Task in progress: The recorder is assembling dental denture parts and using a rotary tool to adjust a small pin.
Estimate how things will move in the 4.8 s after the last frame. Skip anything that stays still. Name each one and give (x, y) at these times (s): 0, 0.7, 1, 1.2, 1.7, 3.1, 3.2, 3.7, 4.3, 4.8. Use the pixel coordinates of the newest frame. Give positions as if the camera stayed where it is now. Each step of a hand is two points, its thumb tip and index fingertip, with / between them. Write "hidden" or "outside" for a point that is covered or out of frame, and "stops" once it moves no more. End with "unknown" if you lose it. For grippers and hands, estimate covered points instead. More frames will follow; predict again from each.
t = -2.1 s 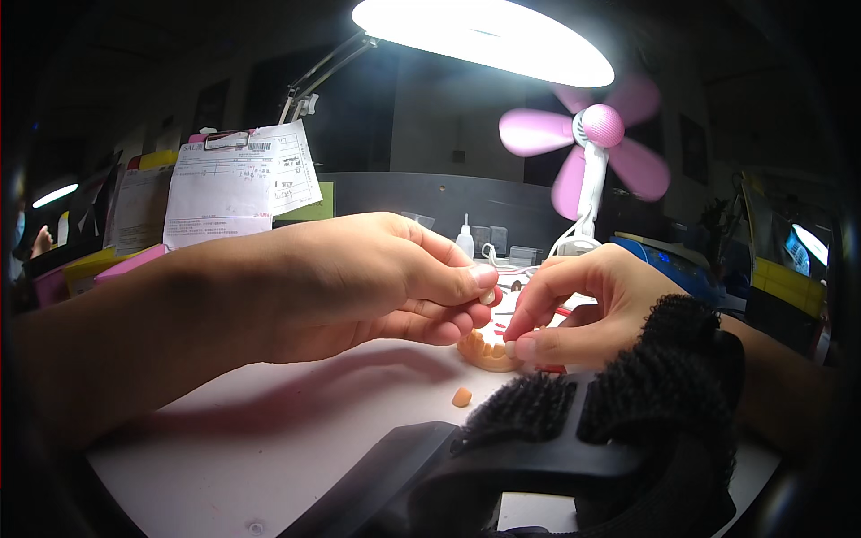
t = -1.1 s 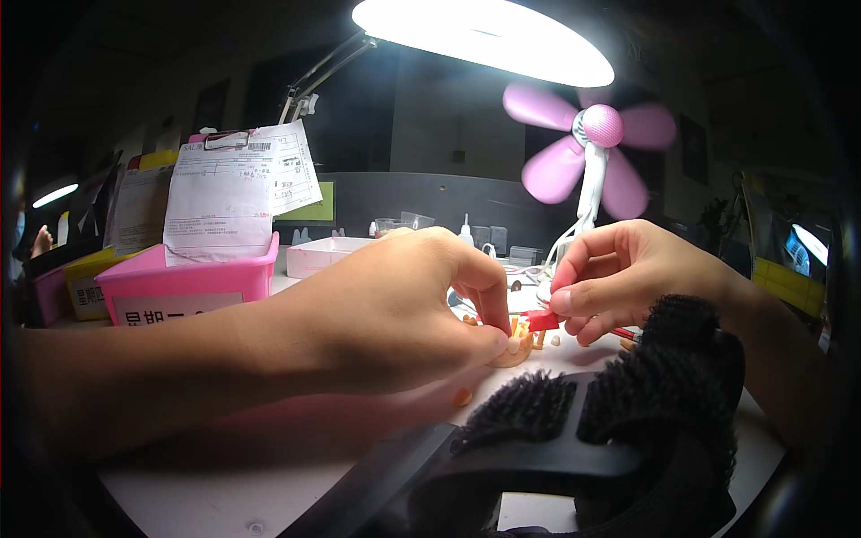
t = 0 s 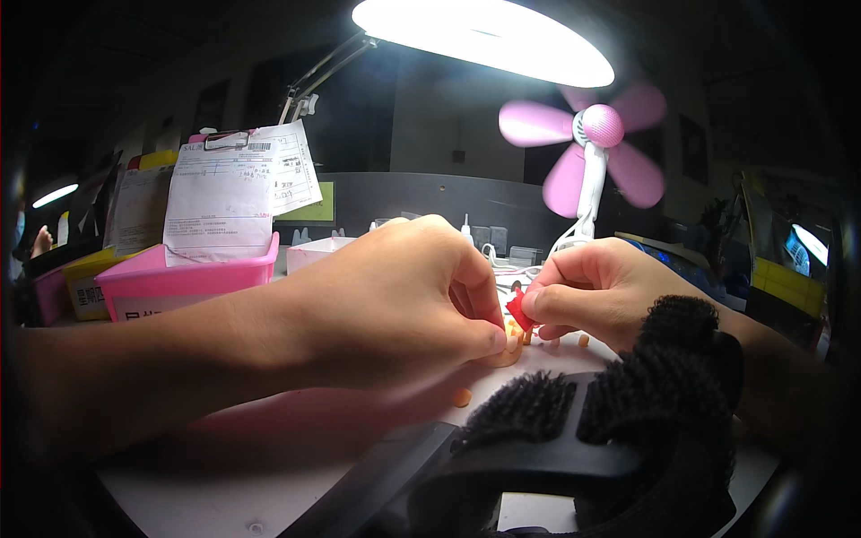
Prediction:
small red articulating paper piece: (519, 311) (511, 336) stops
left hand: (498, 345)/(478, 337) (491, 349)/(472, 347) (500, 353)/(468, 348) (502, 357)/(471, 349) (501, 356)/(470, 344) (497, 350)/(474, 345) (499, 355)/(463, 349) (497, 359)/(471, 347) (496, 362)/(470, 343) (490, 362)/(468, 353)
right hand: (521, 306)/(535, 330) (517, 334)/(527, 348) (522, 335)/(525, 347) (524, 342)/(525, 350) (522, 342)/(523, 350) (517, 343)/(520, 358) (515, 345)/(520, 358) (518, 340)/(520, 354) (517, 346)/(521, 356) (517, 321)/(515, 338)

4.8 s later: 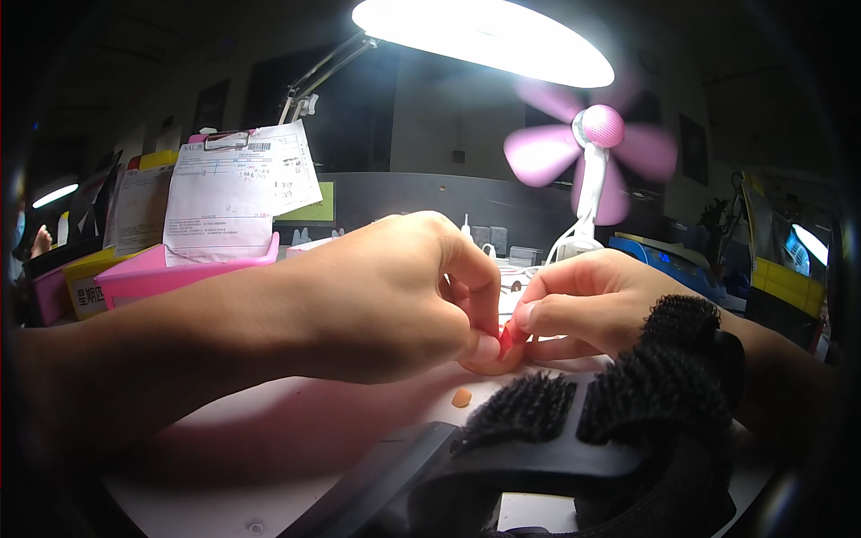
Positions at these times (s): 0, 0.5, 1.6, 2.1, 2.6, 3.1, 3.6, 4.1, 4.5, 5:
black rotary tool with grinding disc: hidden hidden (628, 147) (646, 198) (646, 205) (644, 205) stops
left hand: (489, 360)/(467, 352) (485, 309)/(471, 307) (526, 198)/(543, 211) (528, 204)/(538, 210) (543, 197)/(559, 202) (534, 195)/(545, 200) (530, 206)/(541, 209) stops
right hand: (515, 320)/(514, 336) (514, 356)/(516, 348) (677, 121)/(643, 157) (660, 152)/(619, 184) (657, 161)/(620, 197) (644, 159)/(600, 195) (647, 163)/(605, 191) (649, 172)/(622, 203) (643, 166)/(617, 200) (635, 159)/(602, 192)

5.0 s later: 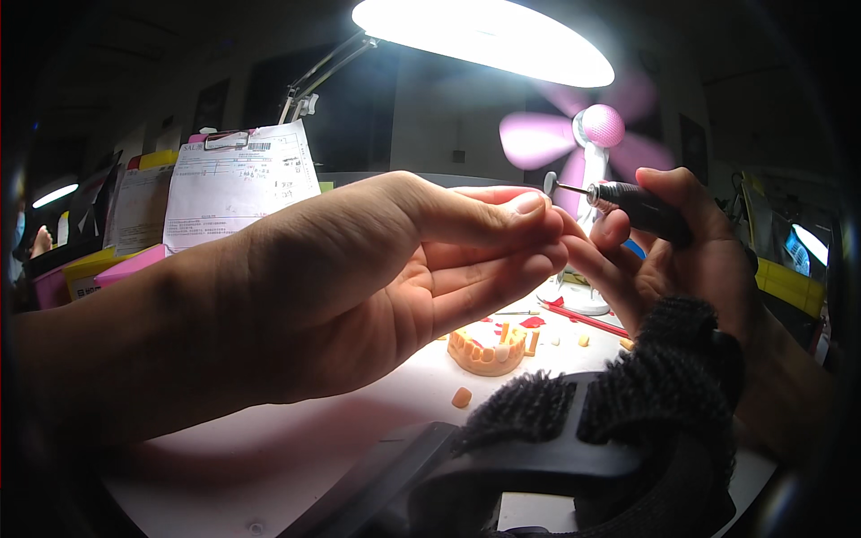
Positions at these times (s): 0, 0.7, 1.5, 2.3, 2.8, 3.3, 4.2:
left hand: (528, 207)/(539, 211) (532, 211)/(541, 217) (554, 201)/(564, 210) unknown
right hand: (636, 160)/(603, 193) (649, 176)/(615, 206) (656, 175)/(625, 206) (647, 172)/(624, 208) (654, 173)/(627, 209) (649, 175)/(622, 212) (646, 176)/(619, 213)

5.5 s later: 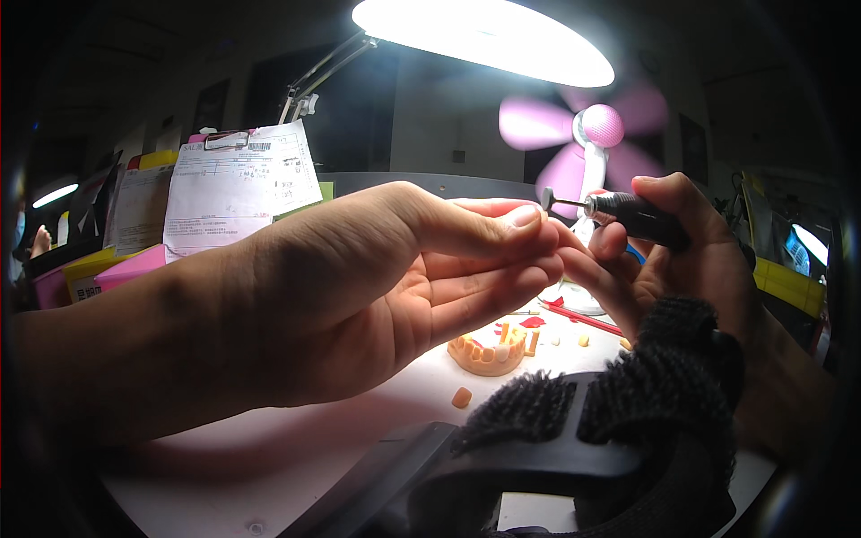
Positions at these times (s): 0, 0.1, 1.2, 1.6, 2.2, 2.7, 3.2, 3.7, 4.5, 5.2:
small white dental crown: (545, 217) (543, 219) (538, 216) (480, 295) hidden hidden hidden (518, 221) (514, 216) (452, 253)
orange dental arch model: (486, 355) (486, 355) (486, 355) (486, 355) (504, 357) (507, 358) (511, 278) (529, 251) (525, 246) (455, 279)
black rotary tool with grinding disc: (638, 217) (639, 217) (638, 215) (744, 305) (763, 368) (761, 373) hidden hidden hidden hidden
left hand: (528, 224)/(535, 222) (528, 224)/(535, 222) (523, 224)/(534, 224) (481, 315)/(463, 298) (479, 372)/(452, 362) (495, 368)/(471, 359) (535, 263)/(501, 252) (538, 263)/(520, 220) (531, 261)/(522, 210) (444, 292)/(444, 250)
right hand: (649, 173)/(627, 211) (648, 172)/(628, 210) (647, 160)/(617, 207) (748, 209)/(738, 258) (725, 319)/(729, 324) (619, 289)/(611, 271) (530, 287)/(529, 263) (551, 270)/(542, 236) (545, 257)/(537, 229) (495, 358)/(483, 345)

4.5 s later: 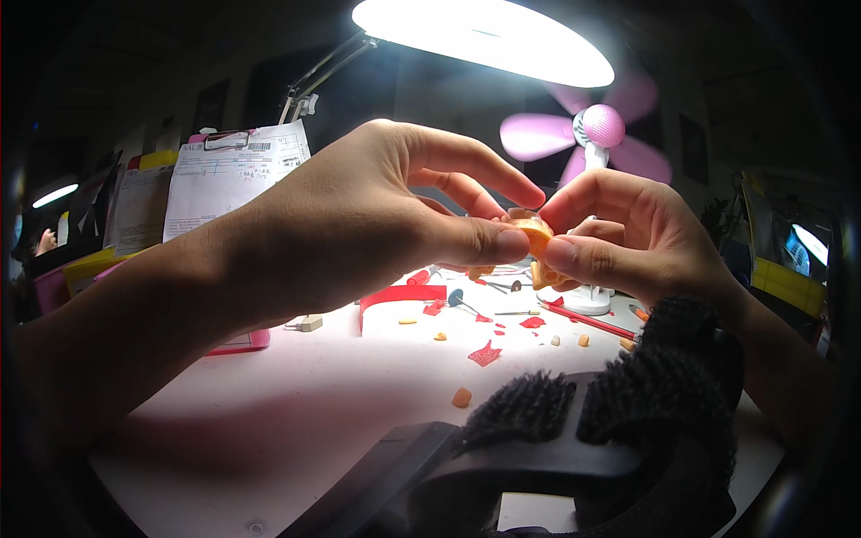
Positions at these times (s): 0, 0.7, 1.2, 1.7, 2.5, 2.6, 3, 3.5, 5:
small white dental crown: (519, 214) (457, 251) (484, 252) (484, 247) (500, 351) (500, 351) (500, 351) hidden hidden
orange dental arch model: (530, 245) (460, 277) (497, 285) (498, 273) (490, 354) (490, 354) (490, 354) (511, 361) (501, 365)
small red articulating paper piece: (484, 355) (485, 355) (499, 354) (539, 310) (527, 300) (525, 295) (529, 288) (522, 331) (519, 330)
left hand: (536, 258)/(527, 209) (449, 289)/(449, 248) (490, 298)/(482, 253) (497, 296)/(488, 248) (527, 295)/(503, 316) (537, 283)/(519, 313) (526, 295)/(503, 307) (498, 367)/(481, 355) (507, 362)/(467, 351)
right hand: (550, 254)/(542, 229) (499, 356)/(486, 343) (529, 337)/(521, 331) (545, 311)/(545, 314) (538, 289)/(529, 268) (536, 286)/(526, 266) (537, 288)/(547, 303) (541, 342)/(545, 344) (519, 365)/(532, 361)

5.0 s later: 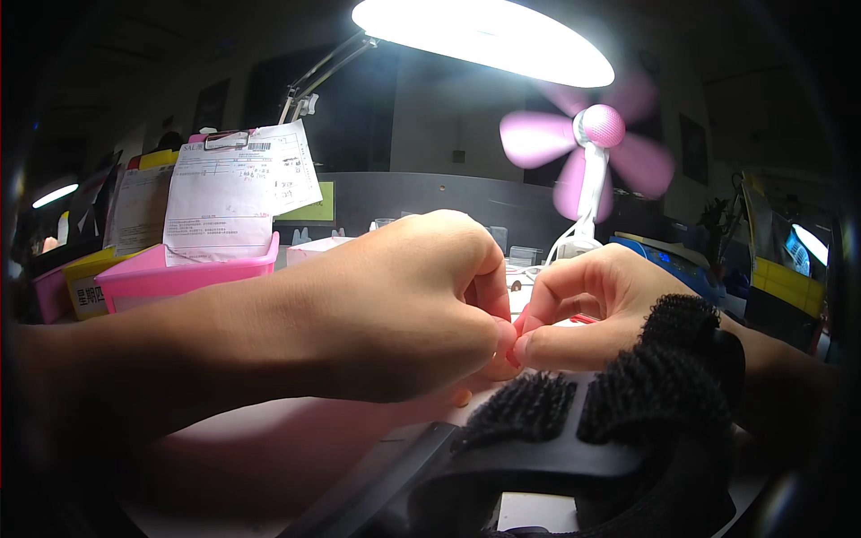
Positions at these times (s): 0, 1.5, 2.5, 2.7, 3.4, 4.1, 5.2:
small white dental crown: hidden hidden (562, 212) (570, 205) (582, 201) stops
small red articulating paper piece: (518, 332) (544, 360) stops
black rotary tool with grinding disc: hidden hidden (695, 187) (682, 183) (676, 205) stops
left hand: (506, 364)/(466, 353) (606, 230)/(566, 227) (632, 217)/(586, 233) (632, 197)/(591, 228) (693, 228)/(624, 222) (670, 235)/(606, 230) (645, 209)/(613, 221)
right hand: (518, 367)/(531, 363) (568, 217)/(536, 217) (714, 158)/(698, 206) (686, 138)/(640, 186) (706, 175)/(662, 221) stops

